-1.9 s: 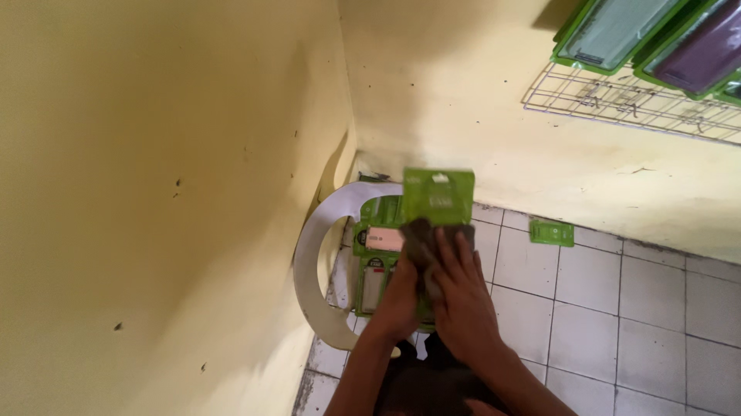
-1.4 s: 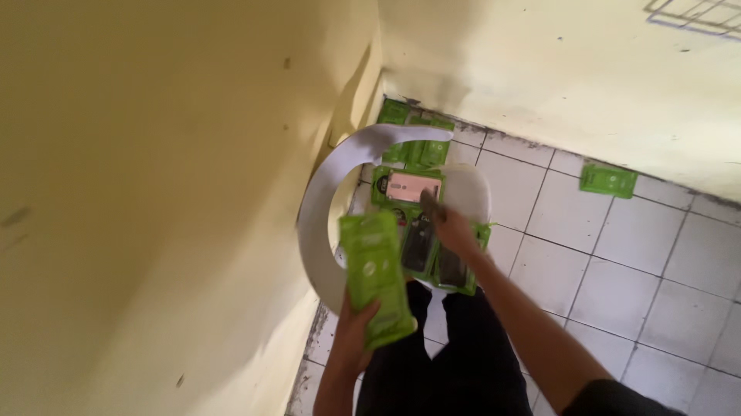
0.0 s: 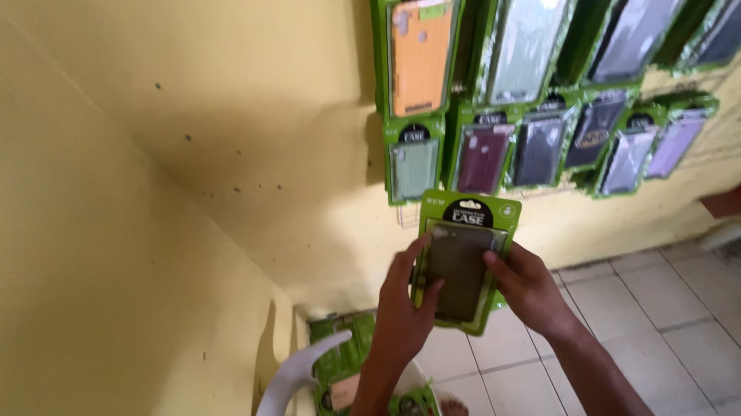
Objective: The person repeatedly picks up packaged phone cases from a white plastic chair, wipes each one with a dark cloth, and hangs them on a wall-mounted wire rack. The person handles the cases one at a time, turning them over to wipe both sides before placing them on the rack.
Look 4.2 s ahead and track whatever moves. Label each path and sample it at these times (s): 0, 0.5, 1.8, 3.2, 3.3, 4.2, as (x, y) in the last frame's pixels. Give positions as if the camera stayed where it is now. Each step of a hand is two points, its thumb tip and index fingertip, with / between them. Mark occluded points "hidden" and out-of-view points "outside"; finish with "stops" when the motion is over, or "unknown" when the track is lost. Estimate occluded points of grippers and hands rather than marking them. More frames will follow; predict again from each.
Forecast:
dark cloth: hidden hidden hidden outside outside (455, 373)
smoky gray phone case in green package: (461, 265) (415, 107) (392, 61) hidden hidden hidden
pink phone case in green package: (342, 393) (342, 393) (342, 393) (342, 393) (342, 393) (369, 389)
left hand: (441, 286)/(426, 239) (404, 133)/(380, 71) (380, 94)/(357, 26) outside outside (370, 389)/(361, 414)
right hand: (489, 255)/(477, 248) (438, 102)/(440, 42) (409, 80)/(405, 29) outside outside (462, 367)/(463, 373)

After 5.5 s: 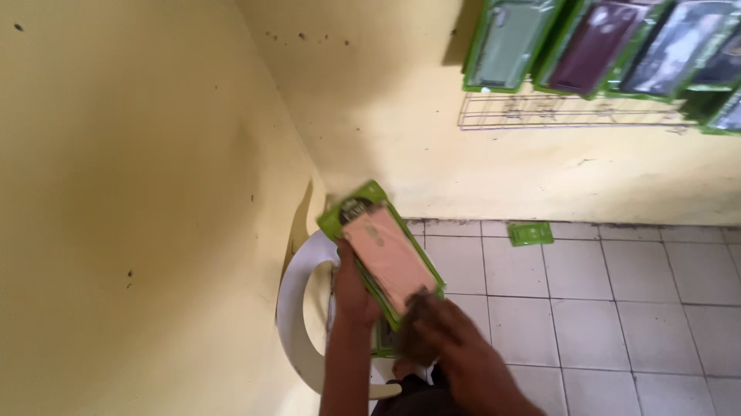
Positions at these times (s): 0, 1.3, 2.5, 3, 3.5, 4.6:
dark cloth: (419, 329) (385, 370) (396, 305) hidden hidden hidden
pink phone case in green package: (381, 254) (380, 288) (364, 346) (441, 270) (546, 69) (534, 27)
left hand: (340, 239)/(370, 219) (336, 276)/(372, 250) (352, 349)/(348, 345) (430, 259)/(413, 243) (527, 71)/(534, 12) (461, 122)/(446, 83)
right hand: (447, 353)/(422, 324) (419, 395)/(396, 347) (402, 326)/(399, 303) (491, 250)/(494, 223) (571, 61)/(578, 25) (539, 110)/(550, 67)

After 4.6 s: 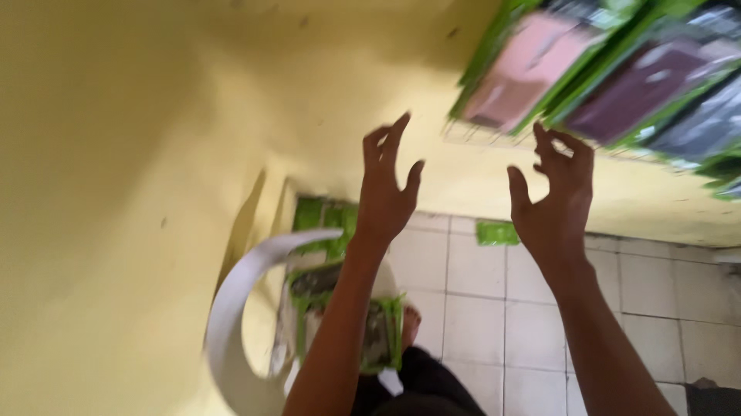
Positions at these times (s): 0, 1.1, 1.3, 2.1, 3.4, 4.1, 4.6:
dark cloth: hidden (339, 306) (327, 309) (418, 283) (409, 342) outside outside
black phone case in green package: (317, 280) (317, 280) (317, 280) (317, 280) (381, 345) outside outside
left hand: (419, 166)/(405, 118) (343, 312)/(336, 316) (343, 313)/(338, 317) (344, 301)/(328, 295) (354, 302)/(366, 295) (345, 412)/(381, 396) outside/(359, 392)
right hand: (513, 172)/(535, 127) (382, 342)/(381, 338) (379, 329)/(378, 329) (426, 280)/(414, 276) (392, 345)/(397, 331) outside outside

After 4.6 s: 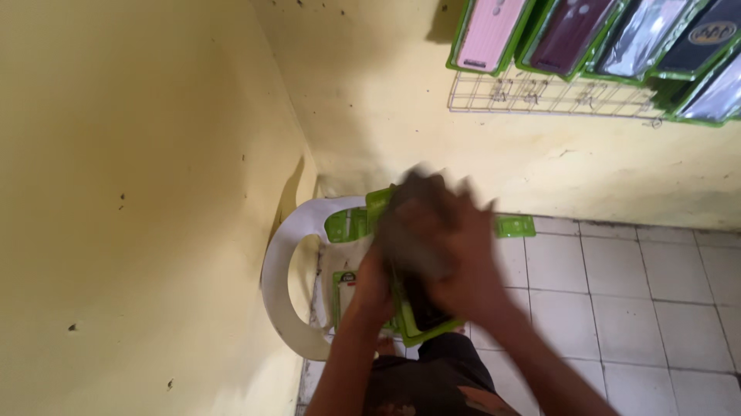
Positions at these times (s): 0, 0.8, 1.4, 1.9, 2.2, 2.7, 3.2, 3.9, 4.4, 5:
dark cloth: (415, 225) (460, 226) (512, 165) (363, 261) (360, 189) (356, 261) (409, 278) (386, 266) (387, 287) (387, 287)
black phone case in green package: (419, 289) (429, 250) (408, 256) (352, 228) (386, 269) (348, 231) (342, 282) (362, 311) (437, 259) (555, 275)
left hand: (375, 234)/(399, 219) (392, 210)/(370, 191) (380, 231)/(406, 225) (312, 216)/(345, 202) (352, 230)/(381, 212) (309, 221)/(335, 209) (308, 264)/(330, 254) (336, 294)/(357, 290) (463, 282)/(431, 238) (543, 272)/(541, 226)
right hand: (427, 258)/(414, 214) (442, 230)/(434, 222) (485, 185)/(480, 182) (377, 297)/(333, 255) (360, 220)/(352, 169) (370, 289)/(333, 254) (405, 279)/(413, 280) (396, 269)/(401, 262) (447, 256)/(443, 263) (570, 267)/(562, 260)

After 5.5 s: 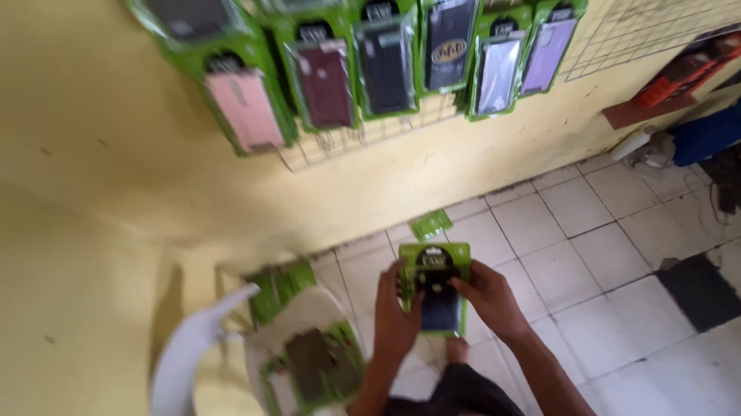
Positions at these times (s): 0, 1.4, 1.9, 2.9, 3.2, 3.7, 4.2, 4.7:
dark cloth: (310, 356) (310, 356) (310, 356) (310, 356) (295, 331) (347, 313) (401, 300) (423, 315)
black phone case in green package: (434, 291) (390, 114) (390, 127) hidden hidden hidden hidden hidden
dark gray phone case in green package: (344, 362) (344, 362) (344, 362) (344, 362) (344, 362) (344, 362) (330, 330) (333, 334)
left hand: (420, 290)/(403, 257) (392, 145)/(375, 123) (401, 158)/(382, 127) (315, 367)/(297, 367) (301, 340)/(285, 354) (343, 336)/(337, 324) (352, 338)/(328, 337) (350, 346)/(323, 345)
right hand: (455, 281)/(451, 266) (411, 133)/(411, 131) (416, 135)/(419, 132) (358, 318)/(357, 316) (335, 332)/(335, 335) (351, 309)/(346, 317) (390, 295)/(389, 292) (417, 303)/(414, 305)

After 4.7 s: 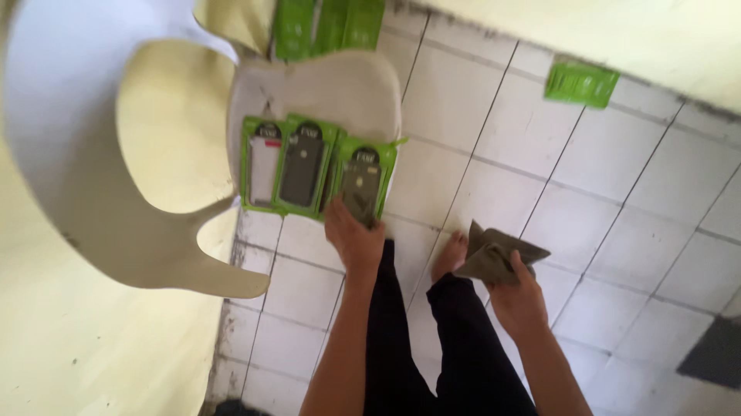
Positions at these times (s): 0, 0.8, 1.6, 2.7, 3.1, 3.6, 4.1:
dark cloth: (498, 257) hidden hidden hidden outside hidden outside
dark gray phone case in green package: (361, 185) outside hidden hidden hidden outside hidden
left hand: (374, 221)/(339, 193) outside unknown

